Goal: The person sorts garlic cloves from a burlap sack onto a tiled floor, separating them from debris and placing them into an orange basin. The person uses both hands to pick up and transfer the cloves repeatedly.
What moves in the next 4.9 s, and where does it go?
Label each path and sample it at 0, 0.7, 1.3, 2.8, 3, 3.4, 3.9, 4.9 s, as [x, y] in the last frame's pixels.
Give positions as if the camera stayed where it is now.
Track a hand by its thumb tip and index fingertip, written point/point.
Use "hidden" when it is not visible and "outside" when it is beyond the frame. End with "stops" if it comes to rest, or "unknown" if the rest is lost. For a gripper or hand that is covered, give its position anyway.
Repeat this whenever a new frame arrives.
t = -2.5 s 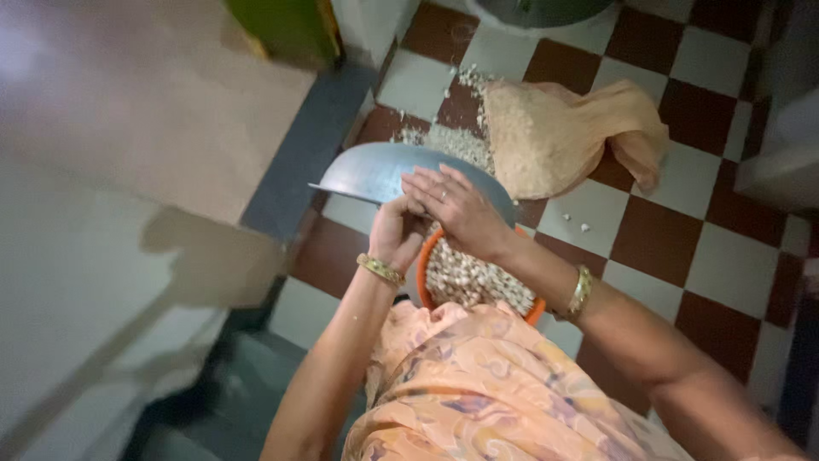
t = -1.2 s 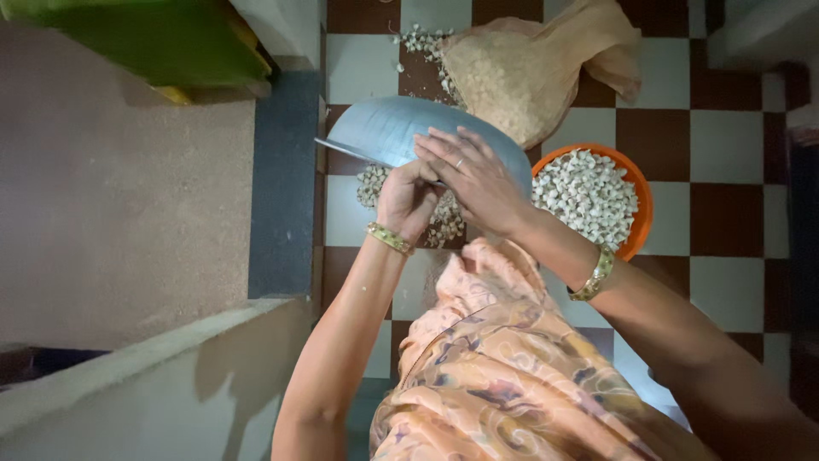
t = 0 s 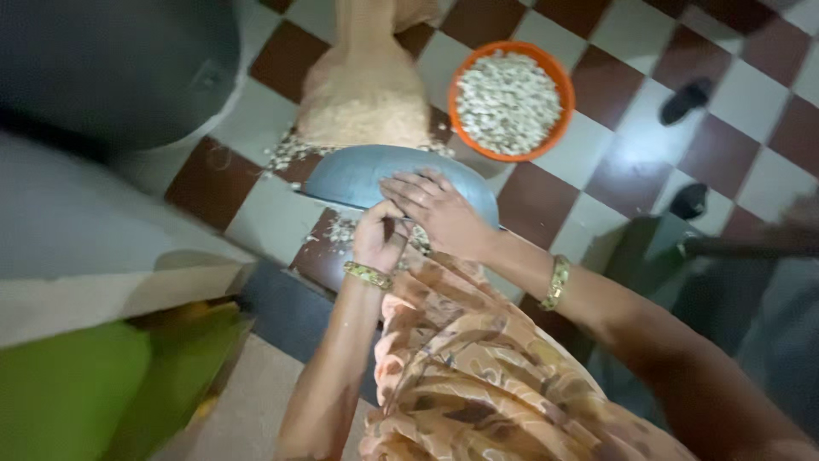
grey-blue basin: [390, 177] [446, 195] [500, 260] [579, 265] [624, 293] [743, 347] [776, 361] [699, 332]
orange basin of garlic: [511, 101] [511, 101] [511, 101] [511, 101] [511, 101] [511, 101] [629, 219] [625, 263]
left hand: [398, 208]/[394, 204] [452, 232]/[449, 235] [547, 272]/[541, 265] [596, 289]/[595, 282] [611, 326]/[615, 319] [673, 291]/[679, 285] [695, 276]/[706, 261] [548, 220]/[546, 205]
right hand: [414, 222]/[383, 187] [455, 243]/[447, 200] [532, 273]/[551, 244] [627, 278]/[651, 269] [665, 326]/[699, 326] [753, 410]/[790, 430] [763, 425]/[805, 460] [590, 285]/[600, 280]

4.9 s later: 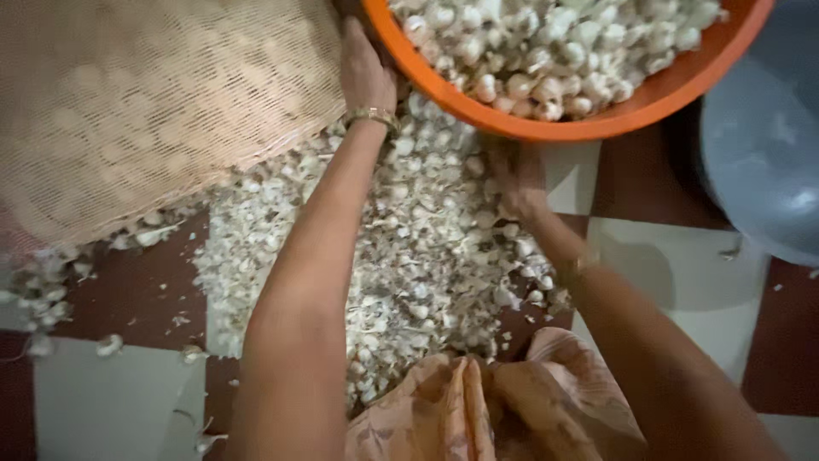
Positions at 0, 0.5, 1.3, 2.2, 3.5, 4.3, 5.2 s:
orange basin of garlic: [563, 45] [563, 45] [563, 45] [563, 45] [563, 45] [531, 18] [530, 139]
left hand: [374, 51]/[357, 21] [295, 174]/[302, 160] [253, 91]/[251, 94] [187, 130]/[186, 139] [326, 245]/[312, 223] [339, 238]/[313, 209] [377, 320]/[376, 301]
right hand: [494, 149]/[506, 130] [388, 203]/[383, 167] [276, 83]/[307, 82] [293, 140]/[292, 103] [398, 129]/[400, 97] [511, 138]/[529, 123] [390, 287]/[369, 285]

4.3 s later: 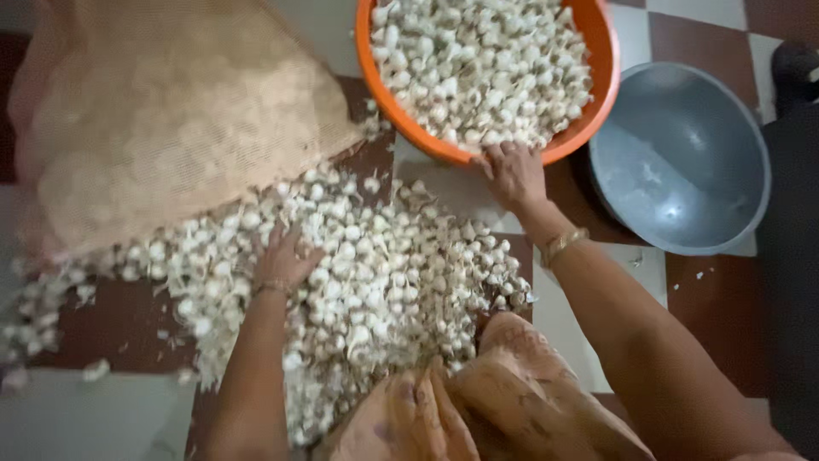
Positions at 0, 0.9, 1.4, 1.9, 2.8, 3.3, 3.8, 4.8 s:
orange basin of garlic: [486, 64] [486, 165] stops
handful of garlic bulbs: hidden hidden hidden hidden [308, 246] [327, 255] hidden hidden
left hand: [321, 249]/[295, 223] [357, 326]/[355, 309] [338, 286]/[331, 255] [341, 306]/[332, 279] [324, 263]/[320, 252] [337, 255]/[323, 241] [371, 130]/[361, 131] [321, 265]/[310, 250]
right hand: [474, 159]/[488, 147] [370, 292]/[350, 291] [343, 296]/[339, 255] [354, 244]/[347, 234] [373, 250]/[358, 238] [344, 239]/[357, 225] [376, 137]/[375, 134] [362, 252]/[357, 243]

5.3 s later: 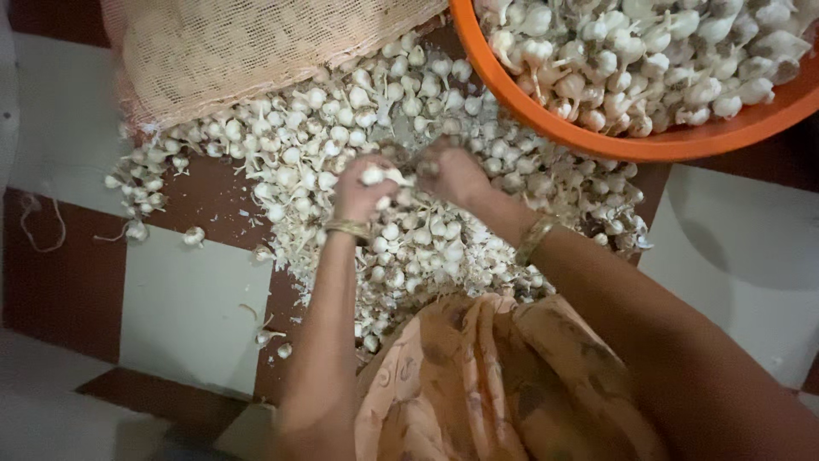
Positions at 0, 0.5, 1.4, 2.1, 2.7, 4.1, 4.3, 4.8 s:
handful of garlic bulbs: hidden hidden hidden [383, 123] [411, 149] [481, 39] outside hidden
left hand: [400, 185]/[392, 168] [409, 204]/[411, 198] outside [397, 129]/[389, 120] [424, 152]/[417, 136] [498, 46]/[450, 15] outside [607, 25]/outside
right hand: [423, 186]/[422, 165] [450, 193]/[444, 178] [492, 39]/[489, 28] [465, 118]/[465, 113] [466, 163]/[453, 139] [505, 54]/[496, 16] outside outside

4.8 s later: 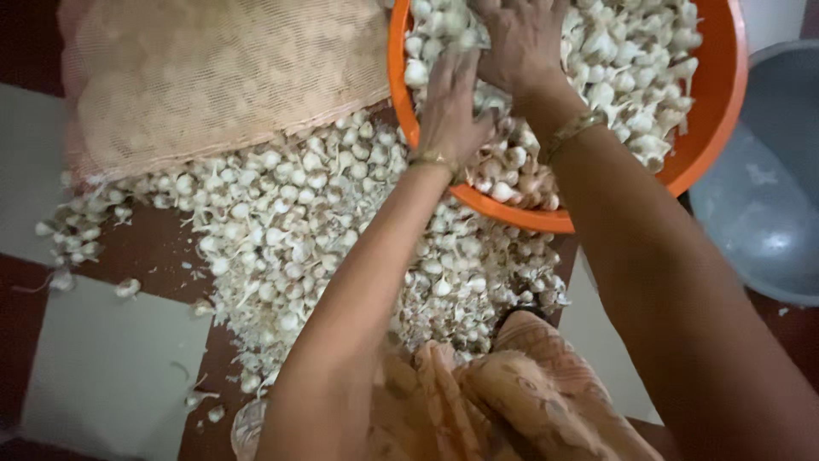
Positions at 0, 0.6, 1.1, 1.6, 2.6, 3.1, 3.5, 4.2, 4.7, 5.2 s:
orange basin of garlic: [567, 83] [567, 83] [464, 152] [359, 156] stops
handful of garlic bulbs: hidden hidden hidden hidden [281, 219] [233, 256] [291, 228] [417, 51] hidden hidden
left hand: [487, 102]/[470, 40] [563, 93]/[559, 21] [400, 179]/[414, 145] [304, 250]/[297, 235] [295, 254]/[297, 230] [231, 236]/[231, 225] [307, 228]/[298, 207] [408, 97]/[380, 36] [310, 220]/[278, 189] [311, 245]/[308, 222]
right hand: [472, 52]/outside [548, 54]/[568, 4] [480, 130]/[477, 73] [301, 244]/[271, 229] [305, 225]/[303, 212] [308, 250]/[314, 229] [296, 235]/[306, 217] [462, 28]/outside [328, 177]/[316, 157] [328, 243]/[310, 216]

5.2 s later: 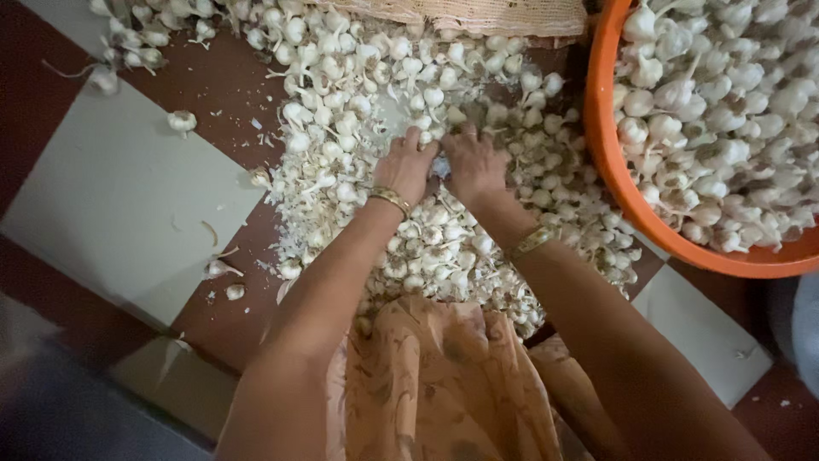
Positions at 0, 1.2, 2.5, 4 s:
left hand: [427, 174]/[434, 149] [422, 131]/[431, 114] [375, 52]/[336, 15] [416, 167]/[409, 154]
right hand: [455, 181]/[448, 145] [423, 161]/[435, 150] [656, 42]/[621, 18] [449, 142]/[464, 134]

